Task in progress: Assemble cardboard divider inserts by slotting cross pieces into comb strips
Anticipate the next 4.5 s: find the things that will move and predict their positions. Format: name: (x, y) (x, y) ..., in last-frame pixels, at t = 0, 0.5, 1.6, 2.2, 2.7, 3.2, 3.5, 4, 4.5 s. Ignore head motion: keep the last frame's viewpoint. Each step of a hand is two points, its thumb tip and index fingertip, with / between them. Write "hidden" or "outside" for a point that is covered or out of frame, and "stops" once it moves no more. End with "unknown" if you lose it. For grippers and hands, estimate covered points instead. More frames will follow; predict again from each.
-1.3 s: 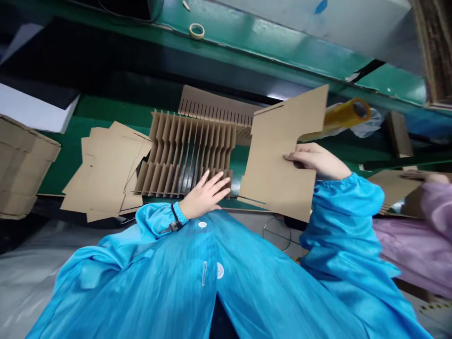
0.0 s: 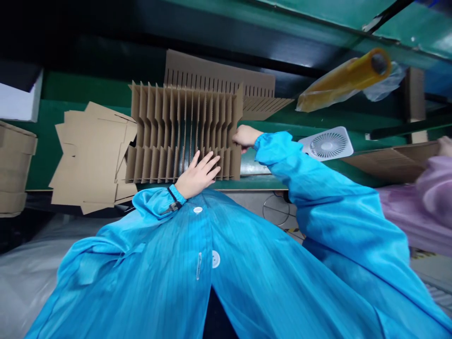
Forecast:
notched cardboard cross piece: (245, 135) (237, 139) (233, 134) stops
notched cardboard cross piece: (95, 155) (95, 155) (63, 158) (289, 133) (267, 125) (264, 127) (256, 126) (252, 125) (243, 130)
left hand: (213, 180)/(220, 169) (199, 176)/(201, 160) (104, 200)/(97, 199) (233, 185)/(237, 174) (226, 180)/(229, 171) stops

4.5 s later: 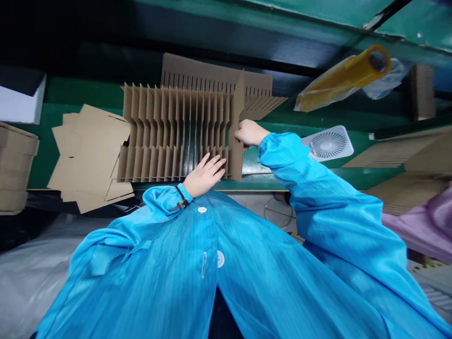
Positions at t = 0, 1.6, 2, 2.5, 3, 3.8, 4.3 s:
notched cardboard cross piece: (93, 156) hidden (87, 155) (201, 130) (274, 133) (252, 127) (251, 124)
cardboard divider grid assembly: (177, 134) (149, 145) (149, 145) (149, 145) (177, 137) stops
right hand: (234, 140)/(231, 141) (230, 139)/(230, 140) (234, 137)/(233, 135) (213, 107)/(206, 125) (267, 124)/(278, 126) (243, 128)/(255, 126) (239, 126)/(250, 126)

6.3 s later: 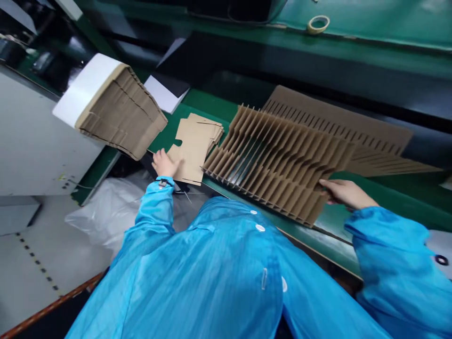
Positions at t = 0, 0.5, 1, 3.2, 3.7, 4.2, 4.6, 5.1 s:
notched cardboard cross piece: (193, 149) (190, 153) (178, 141) (359, 177) (347, 177) (340, 180) (334, 183) (337, 186)
cardboard divider grid assembly: (274, 164) (274, 164) (274, 164) (273, 154) (276, 155) (278, 156) (281, 166) (281, 166)
left hand: (183, 158)/(169, 149) (171, 165)/(157, 163) (148, 154)/(142, 153) (303, 219)/(315, 211) (302, 219)/(315, 211) (301, 220)/(314, 212) (294, 207)/(310, 194) (176, 166)/(158, 161)

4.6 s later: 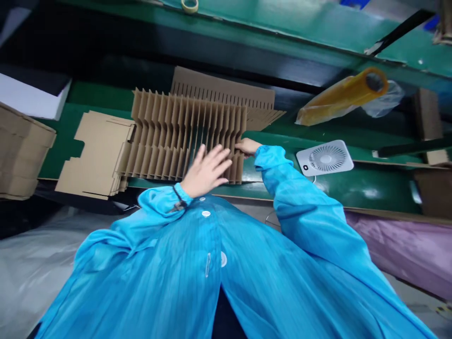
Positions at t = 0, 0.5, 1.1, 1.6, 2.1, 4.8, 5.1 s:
notched cardboard cross piece: (97, 153) (106, 160) (104, 158) (96, 159) hidden (256, 136) (250, 140)
left hand: (219, 176)/(223, 160) (95, 186)/(65, 190) (77, 181)/(55, 177) (63, 171)/(53, 173) unknown
right hand: (234, 148)/(235, 154) (244, 151)/(242, 146) (252, 149)/(250, 143) (251, 151)/(250, 145) (212, 127)/(201, 121) (248, 134)/(253, 139) (246, 140)/(245, 145)

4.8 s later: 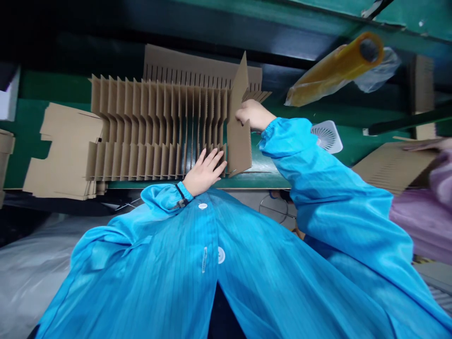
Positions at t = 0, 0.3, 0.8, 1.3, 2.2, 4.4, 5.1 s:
notched cardboard cross piece: (239, 122) (234, 128) (231, 135) (231, 134) (231, 134) (231, 134) hidden
notched cardboard cross piece: (65, 153) (65, 153) (65, 153) (84, 156) (106, 109) (244, 125) (237, 135)
cardboard divider grid assembly: (161, 130) (162, 129) (163, 138) (163, 138) (163, 138) (163, 129) (171, 142)
left hand: (218, 178)/(226, 163) (218, 178)/(225, 163) (209, 172)/(210, 153) (69, 181)/(42, 187) (109, 184)/(96, 181) (219, 178)/(227, 162) (191, 163)/(189, 143)
right hand: (232, 121)/(237, 127) (231, 128)/(230, 134) (226, 138)/(233, 143) (235, 144)/(238, 137) (203, 122)/(198, 118) (241, 129)/(245, 129) (226, 142)/(238, 143)

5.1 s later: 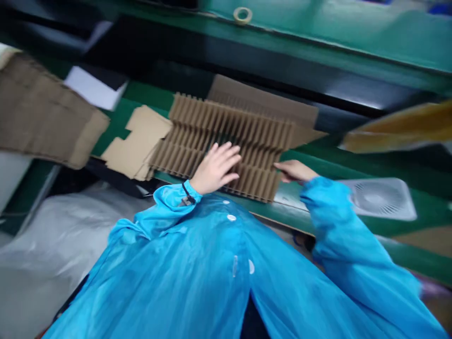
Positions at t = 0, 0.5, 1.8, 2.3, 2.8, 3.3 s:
notched cardboard cross piece: (138, 142) hidden (142, 149) (144, 150) (146, 150) (142, 149)
right hand: (265, 167)/(277, 170) (273, 170)/(276, 164) (261, 174)/(265, 164) (256, 173)/(262, 163) stops

